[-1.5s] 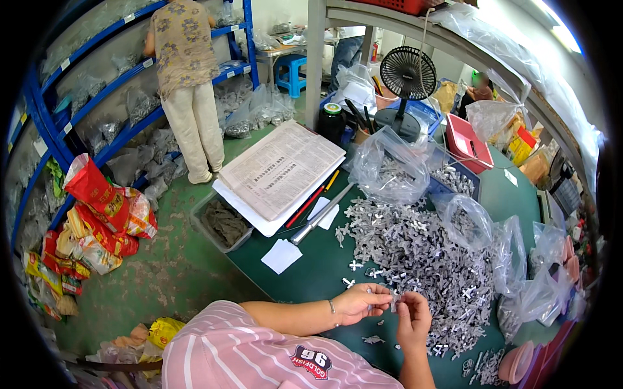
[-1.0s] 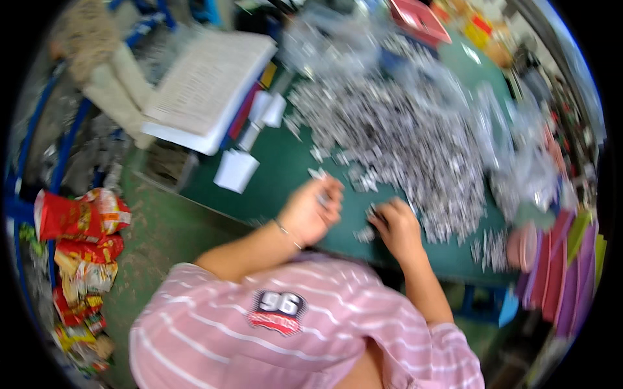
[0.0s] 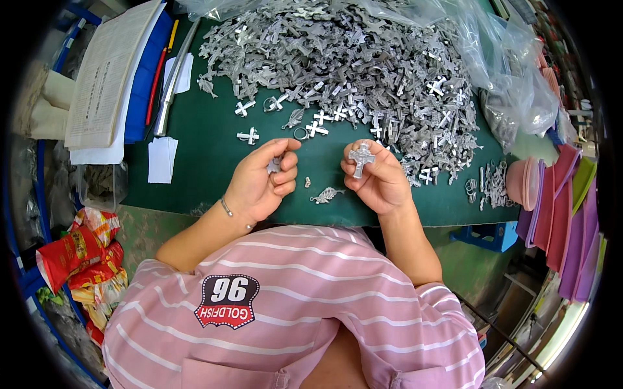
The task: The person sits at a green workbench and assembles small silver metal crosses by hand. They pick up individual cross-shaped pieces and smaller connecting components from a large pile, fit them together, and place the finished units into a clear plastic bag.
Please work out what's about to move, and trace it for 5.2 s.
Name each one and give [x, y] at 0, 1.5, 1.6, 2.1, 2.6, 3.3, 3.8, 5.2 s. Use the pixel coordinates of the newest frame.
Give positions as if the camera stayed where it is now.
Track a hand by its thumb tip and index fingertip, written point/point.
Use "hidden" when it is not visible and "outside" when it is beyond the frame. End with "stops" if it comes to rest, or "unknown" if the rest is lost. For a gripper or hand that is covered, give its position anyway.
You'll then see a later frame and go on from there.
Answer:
bunch of silver metal crosses: [274, 166] [274, 157] [277, 158] [287, 162] [298, 167] [310, 164] [302, 165] [303, 163]
silver metal cross: hidden [311, 60] [317, 82] [304, 152] [311, 165] hidden hidden hidden
left hand: [281, 141]/[295, 145] [283, 132]/[296, 132] [290, 129]/[301, 121] [290, 129]/[298, 130] [305, 139]/[319, 133] [300, 130]/[330, 133] [300, 135]/[322, 135] [301, 134]/[322, 136]
right hand: [373, 152]/[359, 149] [326, 60]/[327, 65] [331, 82]/[330, 89] [369, 99]/[367, 86] [369, 99]/[370, 87] [342, 125]/[343, 122] [380, 20]/[387, 23] [397, 62]/[390, 68]

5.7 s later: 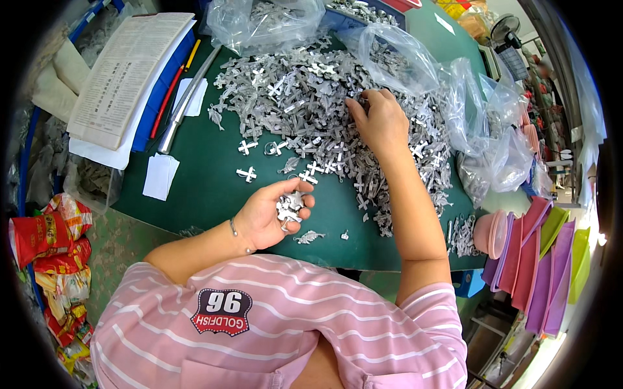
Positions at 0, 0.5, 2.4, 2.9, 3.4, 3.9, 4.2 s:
left hand: [293, 179]/[307, 190] [291, 173]/[314, 184] [292, 176]/[315, 180] [297, 184]/[315, 186] [291, 174]/[315, 182] [299, 191]/[314, 183] [296, 190]/[311, 182]
right hand: [356, 102]/[367, 99] [355, 135]/[348, 129] [363, 113]/[358, 117] [354, 82]/[359, 77] [344, 130]/[340, 132] [378, 94]/[384, 92] [379, 95]/[388, 97]

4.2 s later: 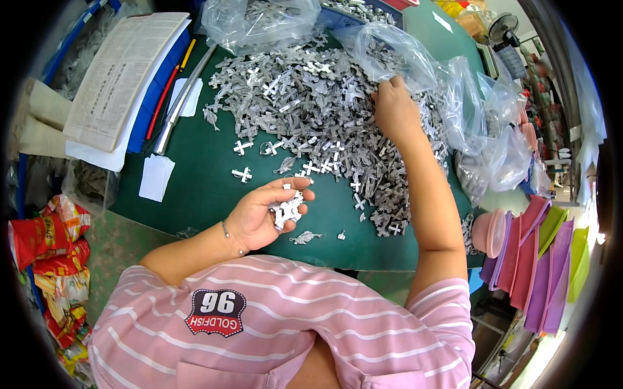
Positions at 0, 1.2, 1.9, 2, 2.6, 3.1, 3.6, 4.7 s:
bunch of silver metal crosses: [286, 209] [288, 209] [289, 194] [278, 123] hidden hidden hidden hidden
silver metal cross: hidden hidden hidden hidden hidden hidden [248, 120] [258, 182]
left hand: [291, 190]/[307, 182] [289, 189]/[307, 183] [290, 164]/[304, 160] [275, 95]/[287, 88] [334, 215]/[352, 202] [248, 10]/outside [251, 131]/[240, 108] [270, 190]/[260, 173]
right hand: [375, 93]/[384, 95] [405, 99]/[405, 95] [341, 182]/[329, 178] [374, 175]/[347, 171] [385, 181]/[342, 163] [354, 194]/[336, 186] [298, 187]/[298, 185] [294, 177]/[292, 168]

